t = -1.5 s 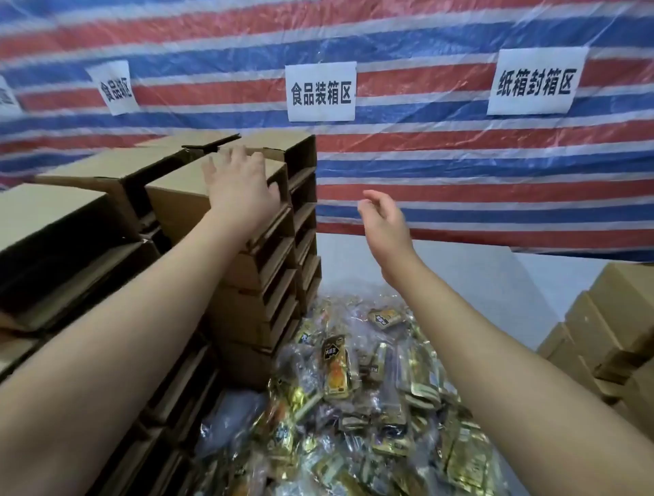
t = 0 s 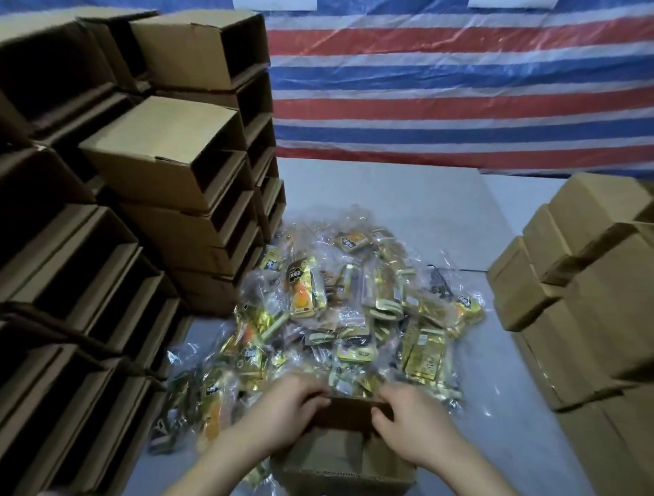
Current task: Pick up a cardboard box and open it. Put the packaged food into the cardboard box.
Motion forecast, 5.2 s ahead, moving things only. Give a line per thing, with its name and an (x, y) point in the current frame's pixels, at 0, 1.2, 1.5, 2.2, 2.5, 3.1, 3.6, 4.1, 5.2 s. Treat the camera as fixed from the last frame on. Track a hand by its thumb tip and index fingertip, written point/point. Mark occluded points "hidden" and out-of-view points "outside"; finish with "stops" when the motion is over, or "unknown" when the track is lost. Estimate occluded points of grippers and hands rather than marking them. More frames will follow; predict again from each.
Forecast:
small open cardboard box: (342, 450) (326, 392) (324, 391) (323, 386) (324, 389) (324, 389) (325, 401) (318, 396) (310, 404)
clear bag of gold snack packets: (304, 286) (304, 286) (306, 284) (307, 271) (310, 259) (363, 260) (368, 290) (303, 386) (296, 404)
left hand: (329, 396)/(334, 398) (322, 276)/(309, 266) (326, 277)/(286, 261) (307, 265)/(290, 256) (312, 252)/(307, 257) (351, 231)/(363, 229) (300, 358)/(304, 360) (296, 340)/(297, 363) (291, 351)/(292, 373)
right hand: (369, 407)/(380, 415) (352, 360)/(358, 363) (349, 364)/(358, 366) (341, 365)/(358, 364) (339, 332)/(350, 308) (378, 230)/(349, 242) (377, 276)/(360, 279) (308, 400)/(283, 369) (277, 414)/(303, 409)

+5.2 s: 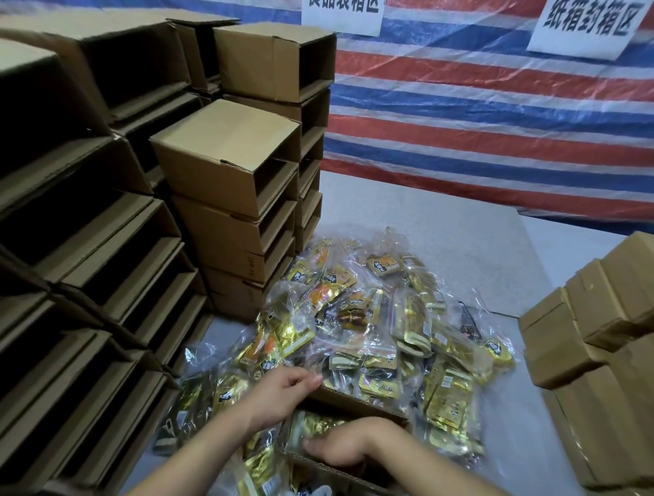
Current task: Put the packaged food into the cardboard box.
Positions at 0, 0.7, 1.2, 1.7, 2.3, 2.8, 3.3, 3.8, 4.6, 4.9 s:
small open cardboard box: (342, 440) (348, 436) (347, 435) (354, 436) (355, 438) (355, 438) (350, 454) (344, 438) stops
clear bag of gold snack packets: (319, 433) (334, 442) (334, 442) (334, 442) (334, 442) (334, 442) (334, 442) hidden hidden hidden
clear bag of gold snack packets: (286, 332) (286, 332) (289, 334) (292, 340) (321, 292) (406, 297) (414, 333) (318, 411) (318, 426) (315, 427)
left hand: (322, 376)/(320, 399) (323, 374)/(327, 389) (308, 303)/(265, 303) (307, 319)/(263, 309) (338, 293)/(325, 273) (424, 329)/(401, 268) (313, 403)/(318, 401) (320, 378)/(325, 392) (315, 368)/(311, 396) (311, 371)/(314, 391)
right hand: (298, 439)/(321, 437) (335, 388)/(335, 376) (338, 402)/(344, 379) (345, 400)/(354, 371) (345, 384)/(353, 356) (409, 272)/(377, 279) (404, 333)/(402, 302) (326, 434)/(316, 415) (319, 422)/(318, 434) (318, 419)/(323, 443)

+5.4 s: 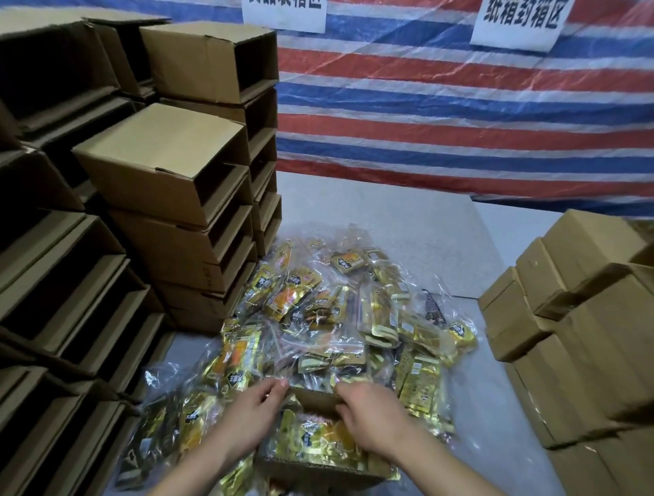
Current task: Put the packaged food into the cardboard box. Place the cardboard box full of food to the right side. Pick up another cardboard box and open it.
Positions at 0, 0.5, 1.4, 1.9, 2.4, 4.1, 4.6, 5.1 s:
small open cardboard box: (325, 440) (411, 353) (489, 302) (485, 305) (472, 296) hidden hidden (486, 290)
clear bag of gold snack packets: (460, 333) (457, 328) (453, 321) (443, 315) (435, 303) (437, 313) stops
left hand: (284, 378)/(292, 396) (354, 286)/(365, 294) (466, 355)/(468, 338) (450, 345)/(452, 316) (432, 325)/(428, 298) unknown
right hand: (337, 400)/(334, 399) (444, 328)/(451, 335) (531, 305)/(530, 299) (524, 308)/(524, 300) (494, 298)/(501, 291) unknown

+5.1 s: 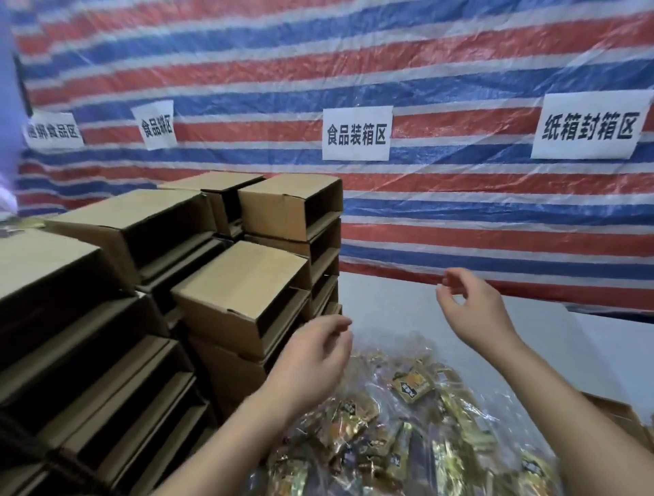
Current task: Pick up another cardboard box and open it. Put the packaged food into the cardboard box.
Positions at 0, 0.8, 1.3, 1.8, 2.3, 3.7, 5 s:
small open cardboard box: (291, 205) (291, 203) (418, 240) outside outside outside outside
clear bag of gold snack packets: (347, 419) (347, 419) (347, 419) (347, 419) (347, 419) (347, 389) (496, 413)
left hand: (351, 331)/(355, 316) (299, 193)/(298, 186) (361, 181)/(376, 191) (374, 466)/(375, 468) outside (364, 412)/(334, 376) outside
right hand: (437, 286)/(441, 273) (359, 211)/(369, 185) (455, 187)/(461, 201) (442, 495)/outside outside outside (513, 377)/(455, 349)

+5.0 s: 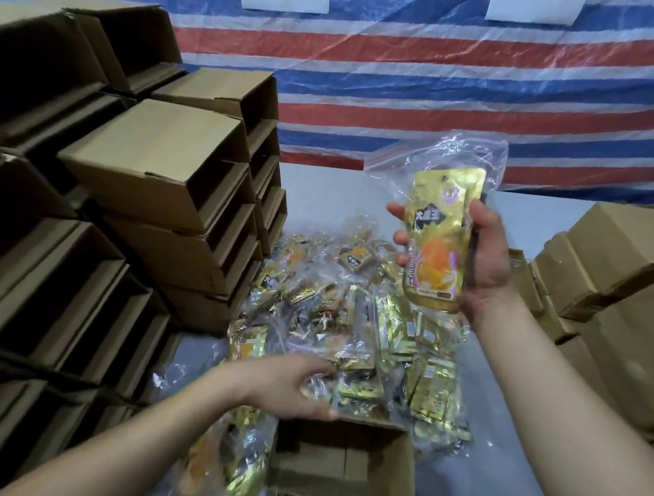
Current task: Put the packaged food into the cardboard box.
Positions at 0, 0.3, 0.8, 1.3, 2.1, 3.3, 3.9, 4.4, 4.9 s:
small open cardboard box: (342, 458) (333, 455) (323, 447) (321, 449) (334, 443) hidden hidden (335, 425) (343, 453)
clear bag of gold snack packets: (441, 233) (397, 272) (303, 425) (303, 434) (325, 448) stops
clear bag of gold snack packets: (337, 312) (337, 312) (337, 312) (337, 312) (337, 312) (338, 318) (362, 233) (448, 196) (422, 230)
left hand: (340, 410)/(342, 364) (314, 406)/(321, 378) (305, 385)/(305, 391) (308, 383)/(307, 389) (313, 391)/(315, 380) (338, 314)/(335, 313) (367, 244)/(376, 217) (370, 280)/(368, 243) (308, 400)/(312, 393)
right hand: (463, 194)/(405, 191) (404, 252)/(355, 247) (307, 440)/(297, 443) (314, 440)/(307, 421) (330, 390)/(320, 392) (389, 319)/(381, 318) (368, 219)/(355, 224) (457, 158)/(415, 167) (426, 185)/(380, 191)

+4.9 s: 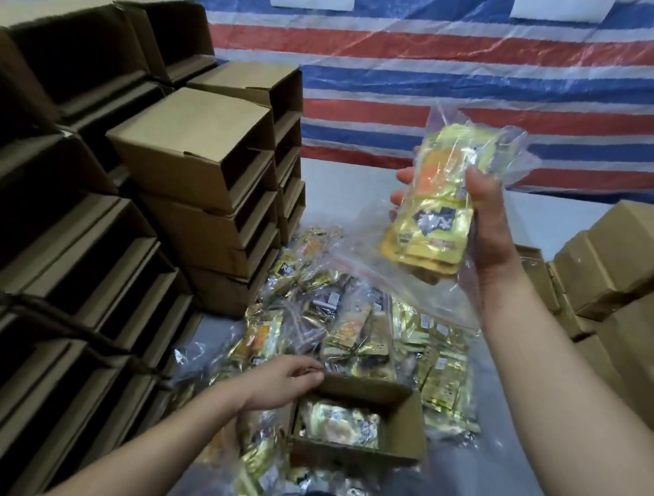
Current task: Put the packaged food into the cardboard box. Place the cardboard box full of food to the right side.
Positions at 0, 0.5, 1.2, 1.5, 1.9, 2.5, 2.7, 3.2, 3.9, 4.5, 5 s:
small open cardboard box: (358, 421) (349, 418) (353, 416) (350, 421) (349, 419) (364, 407) (426, 369) (542, 337) (559, 346) (551, 339) (549, 341)
clear bag of gold snack packets: (445, 205) (325, 401) (336, 409) (329, 412) (314, 410) (532, 352) stops
left hand: (324, 375)/(328, 370) (316, 353)/(323, 369) (320, 355)/(326, 378) (326, 361)/(332, 377) (320, 361)/(327, 372) (328, 342)/(330, 341) (389, 316)/(359, 301) (537, 327)/(485, 287) (543, 353)/(534, 342) (535, 348)/(530, 335) (545, 344)/(522, 333)
right hand: (450, 162)/(405, 171) (329, 417)/(327, 409) (353, 425)/(362, 432) (328, 434)/(347, 443) (321, 413)/(329, 427) (377, 370)/(377, 381) (442, 338)/(454, 351) (566, 341)/(561, 343) (584, 363)/(578, 365) (573, 358)/(569, 360) (580, 361)/(576, 354)

